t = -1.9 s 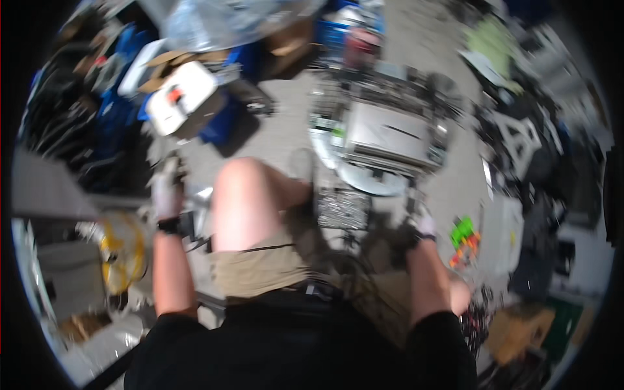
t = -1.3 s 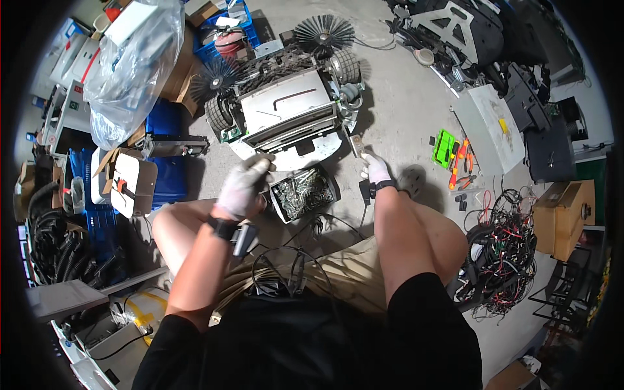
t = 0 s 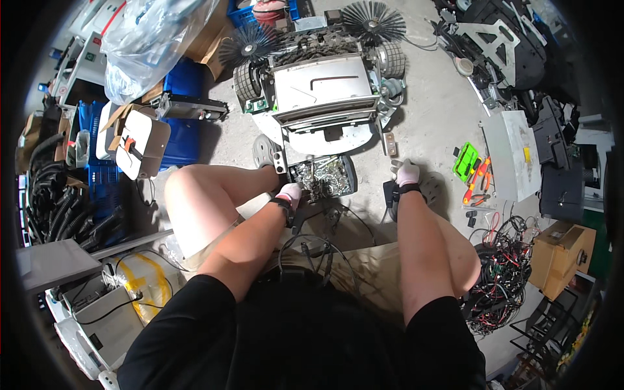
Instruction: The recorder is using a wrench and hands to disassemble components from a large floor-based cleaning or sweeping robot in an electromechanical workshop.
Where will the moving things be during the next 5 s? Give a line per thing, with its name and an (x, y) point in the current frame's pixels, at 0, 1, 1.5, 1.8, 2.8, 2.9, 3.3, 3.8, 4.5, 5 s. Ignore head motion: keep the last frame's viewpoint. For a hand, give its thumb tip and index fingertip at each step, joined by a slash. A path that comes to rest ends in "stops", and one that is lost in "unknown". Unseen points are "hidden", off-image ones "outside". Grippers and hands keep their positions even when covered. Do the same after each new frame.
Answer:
large L-shaped hex key: (332, 79) (332, 79) (332, 79) (332, 79) (332, 79) (332, 79) (332, 79) hidden hidden (318, 83)
metal lever arm with end plate: (384, 133) (384, 102) (383, 86) (384, 81) (388, 77) (390, 65) (392, 41) outside outside outside
left hand: (302, 184)/(308, 188) (373, 161)/(371, 157) (353, 82)/(361, 66) (373, 75)/(375, 44) (318, 113)/(325, 112) (316, 112)/(323, 111) (332, 112)/(327, 96) (366, 23)/(374, 24) (364, 50)/(361, 52) (276, 39)/(275, 40)
right hand: (405, 158)/(397, 159) (407, 112)/(399, 123) (395, 82)/(391, 92) (393, 70)/(384, 76) (414, 77)/(408, 85) (419, 60)/(409, 66) (417, 20)/(394, 32) (377, 3)/outside (367, 59)/(370, 58) (328, 95)/(329, 94)

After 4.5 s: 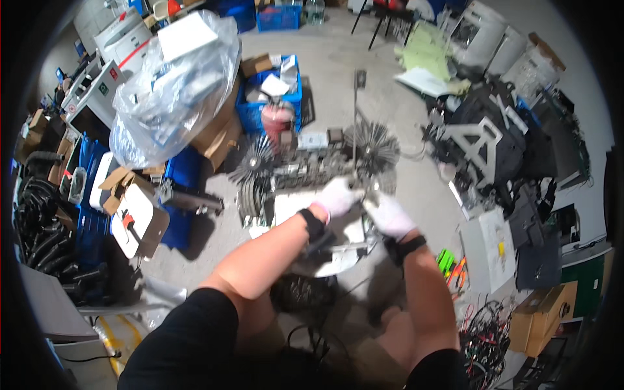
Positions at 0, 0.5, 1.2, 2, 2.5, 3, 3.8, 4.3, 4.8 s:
large L-shaped hex key: hidden (310, 213) (374, 156) (434, 152) (404, 150) (403, 151) (393, 147) (415, 146) (395, 143)
metal lever arm with end plate: (356, 122) (350, 120) (355, 112) (374, 151) (378, 141) (378, 139) (373, 156) (370, 148) (376, 149)
left hand: (366, 191)/(362, 189) (287, 168)/(285, 166) (358, 90)/(343, 76) (380, 108)/(389, 114) (378, 105)/(388, 116) (380, 107)/(389, 119) (379, 114)/(385, 123) (370, 106)/(381, 118) (375, 111)/(385, 123)
right hand: (367, 201)/(369, 196) (327, 226)/(328, 224) (378, 174)/(379, 167) (424, 162)/(418, 155) (386, 156)/(382, 159) (388, 155)/(384, 158) (383, 153)/(379, 153) (409, 146)/(393, 155) (386, 147)/(392, 146)

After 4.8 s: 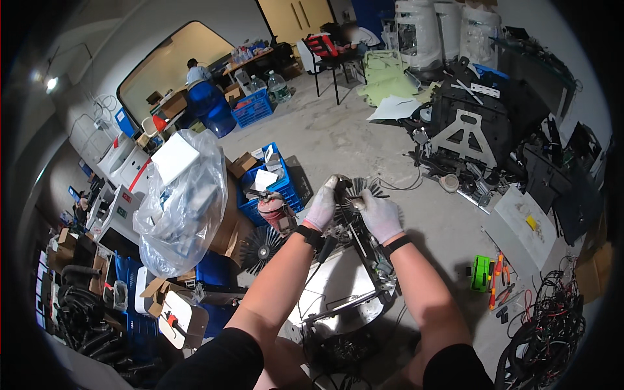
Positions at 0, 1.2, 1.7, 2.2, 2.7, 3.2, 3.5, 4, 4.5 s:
large L-shaped hex key: (353, 199) (373, 196) (363, 194) (354, 204) (343, 218) (351, 215) (352, 211) (354, 206) (356, 201)
metal lever arm with end plate: (346, 210) (353, 215) (350, 210) (361, 194) (353, 202) stops
left hand: (333, 178)/(348, 182) (351, 191)/(346, 182) (350, 191)/(345, 182) (374, 199)/(372, 177) (362, 201)/(366, 180) (358, 192)/(366, 183) (367, 196)/(367, 184) (357, 189)/(355, 180) (350, 183)/(349, 178)
right hand: (357, 202)/(364, 198) (381, 187)/(374, 181) (368, 189)/(367, 187) (354, 212)/(349, 203) (350, 220)/(342, 204) (352, 220)/(358, 220) (350, 223)/(359, 226) (361, 207)/(362, 200) (354, 205)/(351, 203)

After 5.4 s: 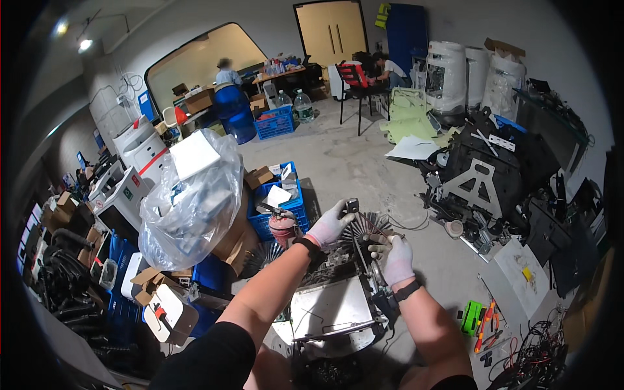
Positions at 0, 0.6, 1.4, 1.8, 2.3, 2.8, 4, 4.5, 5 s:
large L-shaped hex key: (378, 233) (374, 234) (374, 230) (373, 230) (372, 231) (363, 231) (372, 233) (377, 239) (375, 252)
left hand: (353, 215)/(350, 203) (357, 216)/(348, 204) (357, 216)/(351, 204) (356, 216)/(349, 207) (356, 215)/(350, 206) (351, 213)/(345, 206) (360, 210)/(352, 214) (368, 215)/(367, 226) (367, 216)/(369, 225)
right hand: (389, 238)/(383, 233) (386, 238)/(377, 233) (387, 238)/(378, 236) (386, 239)/(376, 236) (383, 241)/(373, 238) (377, 240)/(366, 238) (372, 245)/(372, 239) (385, 237)/(379, 252) (388, 235)/(372, 257)

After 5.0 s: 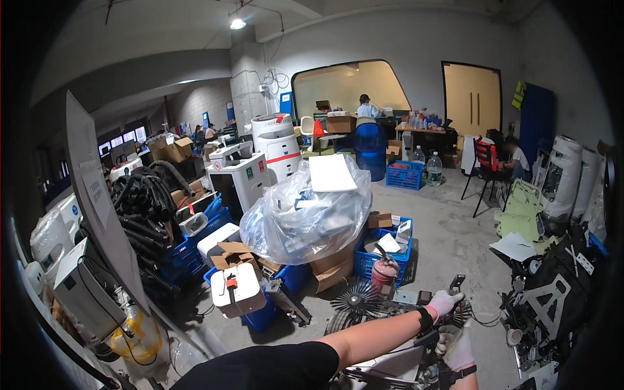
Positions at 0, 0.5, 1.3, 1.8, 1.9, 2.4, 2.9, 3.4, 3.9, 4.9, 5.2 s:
large L-shaped hex key: (454, 327) (458, 319) (458, 315) (460, 316) (458, 316) (457, 318) (459, 317) (455, 323) (447, 322) (449, 316) (452, 311)
left hand: (463, 294)/(459, 303) (465, 294)/(465, 302) (465, 292)/(468, 298) (464, 296)/(466, 301) (465, 294)/(468, 299) (465, 295)/(468, 299) (465, 295)/(468, 298) (465, 296)/(468, 300) (461, 296)/(463, 300) (453, 284)/(455, 294) (452, 281)/(456, 286)
right hand: (471, 316)/(450, 329) (474, 317)/(460, 325) (462, 322)/(459, 330) (473, 318)/(457, 329) (471, 316)/(458, 326) (458, 323)/(451, 336) (467, 319)/(457, 330) (464, 323)/(453, 337) (451, 324)/(456, 331) (449, 328)/(452, 329) (452, 321)/(442, 329)

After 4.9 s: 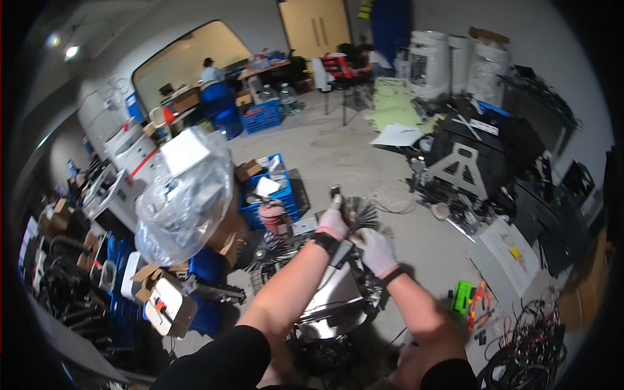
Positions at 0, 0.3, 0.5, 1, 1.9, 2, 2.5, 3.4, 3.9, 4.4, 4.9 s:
large L-shaped hex key: (351, 226) (352, 220) (347, 222) (356, 222) (399, 221) (421, 216) (400, 232) (411, 275) (389, 273) (397, 279) (389, 266)
metal lever arm with end plate: (341, 224) (343, 221) (339, 223) (345, 218) (353, 227) (349, 226) (357, 223) (368, 264) (370, 278) stops
left hand: (340, 195)/(347, 203) (337, 193)/(343, 196) (332, 190)/(339, 196) (337, 187)/(345, 195) (346, 204)/(354, 206) (344, 203)/(351, 204) (351, 199)/(357, 201) (374, 247)/(378, 249) (342, 348)/(339, 350) (323, 353)/(320, 352) (339, 275)/(339, 271)
right hand: (358, 237)/(363, 236) (357, 229)/(352, 241) (357, 239)/(357, 239) (362, 236)/(365, 234) (404, 227)/(400, 224) (416, 213)/(410, 211) (399, 235)/(397, 247) (416, 262)/(407, 271) (391, 257)/(384, 265) (391, 262)/(389, 265) (388, 255)/(386, 261)

